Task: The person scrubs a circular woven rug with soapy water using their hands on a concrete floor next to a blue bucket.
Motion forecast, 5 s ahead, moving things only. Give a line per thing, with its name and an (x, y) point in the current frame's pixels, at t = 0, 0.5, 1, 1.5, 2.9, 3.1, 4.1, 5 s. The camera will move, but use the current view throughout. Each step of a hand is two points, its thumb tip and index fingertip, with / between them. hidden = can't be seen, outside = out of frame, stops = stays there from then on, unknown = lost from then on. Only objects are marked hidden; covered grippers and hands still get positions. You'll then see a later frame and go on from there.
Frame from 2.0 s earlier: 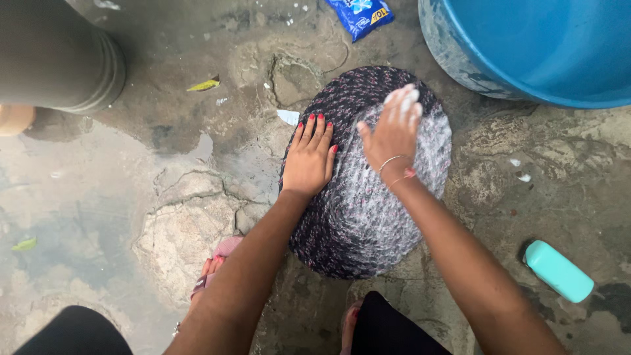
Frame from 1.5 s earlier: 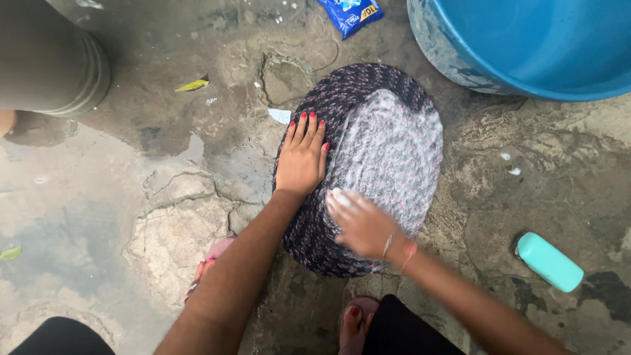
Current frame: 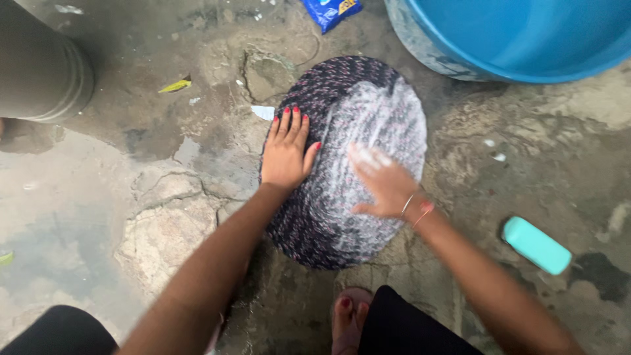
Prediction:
left hand: (318, 144)/(305, 116) (305, 236)/(312, 209) (321, 221)/(328, 207) (320, 167)/(325, 129) (312, 154)/(309, 123) stops
right hand: (352, 212)/(351, 152) (370, 271)/(352, 233) (434, 271)/(418, 226) (318, 285)/(295, 243) (312, 279)/(293, 247) (357, 258)/(348, 220) (335, 276)/(315, 244) (325, 284)/(299, 258)

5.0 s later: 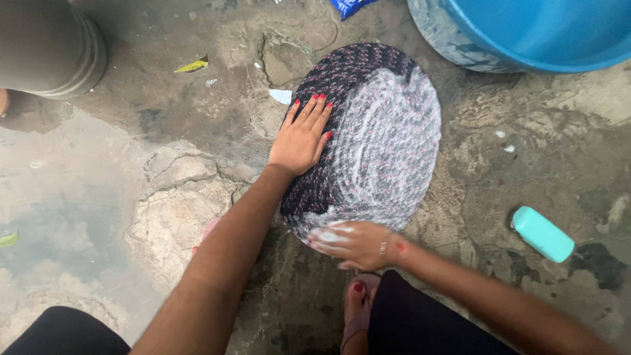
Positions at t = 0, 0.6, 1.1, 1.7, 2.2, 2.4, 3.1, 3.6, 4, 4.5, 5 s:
right hand: (339, 268)/(314, 242) (381, 149)/(393, 108) (368, 225)/(350, 191) (339, 207)/(348, 166) (378, 119)/(409, 84) (349, 161)/(365, 110) (316, 265)/(297, 232) (393, 267)/(362, 246) (372, 138)/(381, 97) (342, 206)/(333, 176) (349, 147)/(345, 128)

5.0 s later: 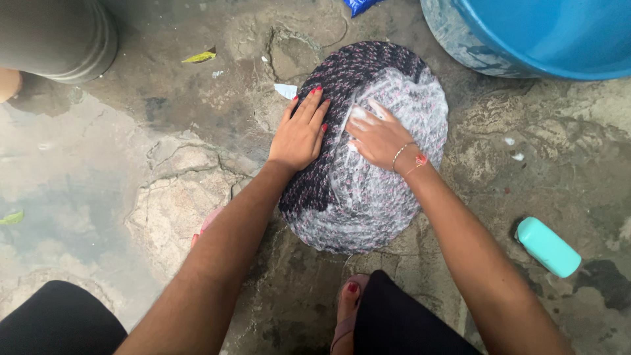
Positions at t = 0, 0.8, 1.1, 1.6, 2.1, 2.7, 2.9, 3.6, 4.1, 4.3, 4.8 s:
right hand: (352, 145)/(349, 125) (367, 129)/(364, 94) (392, 143)/(399, 114) (380, 153)/(421, 118) (372, 209)/(404, 179) (385, 147)/(428, 99) (377, 192)/(416, 147) (384, 139)/(417, 89) (361, 200)/(386, 165) (359, 138)/(382, 98) (346, 199)/(363, 168)

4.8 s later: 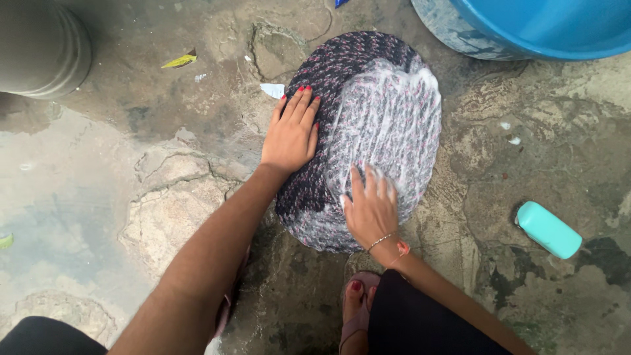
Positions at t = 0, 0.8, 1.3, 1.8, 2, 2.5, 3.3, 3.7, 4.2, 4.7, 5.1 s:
right hand: (342, 197)/(357, 164) (349, 202)/(331, 179) (344, 135)/(349, 94) (364, 175)/(377, 140) (369, 121)/(387, 80) (356, 220)/(375, 185) (369, 216)/(400, 180) (407, 116)/(427, 89) (390, 199)/(419, 170) (397, 152)/(430, 114) (379, 211)/(417, 172)

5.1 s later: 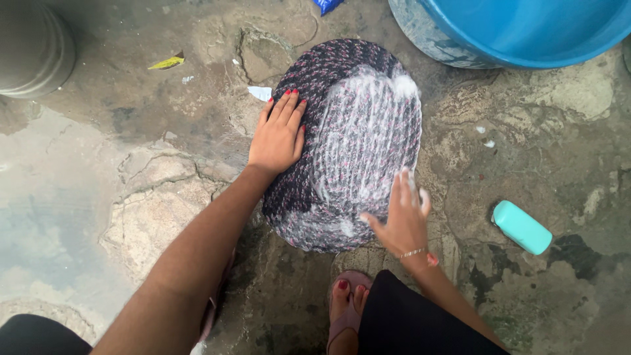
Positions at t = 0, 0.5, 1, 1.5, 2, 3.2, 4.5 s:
right hand: (363, 211)/(399, 172) (343, 250)/(375, 214) (378, 118)/(410, 92) (376, 108)/(393, 74) (349, 207)/(378, 177) (347, 143)/(348, 111) (356, 146)/(370, 112)

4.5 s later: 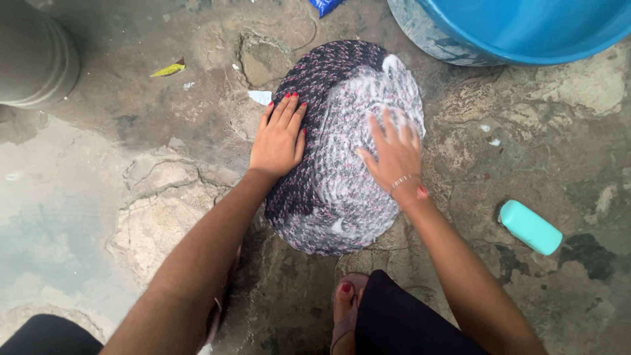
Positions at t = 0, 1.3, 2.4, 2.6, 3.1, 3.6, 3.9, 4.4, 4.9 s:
right hand: (357, 147)/(371, 113) (342, 181)/(368, 146) (318, 149)/(340, 113) (329, 166)/(353, 127) (315, 192)/(342, 151) (310, 182)/(332, 138) (323, 135)/(346, 101) (310, 187)/(324, 141) (353, 173)/(365, 136)

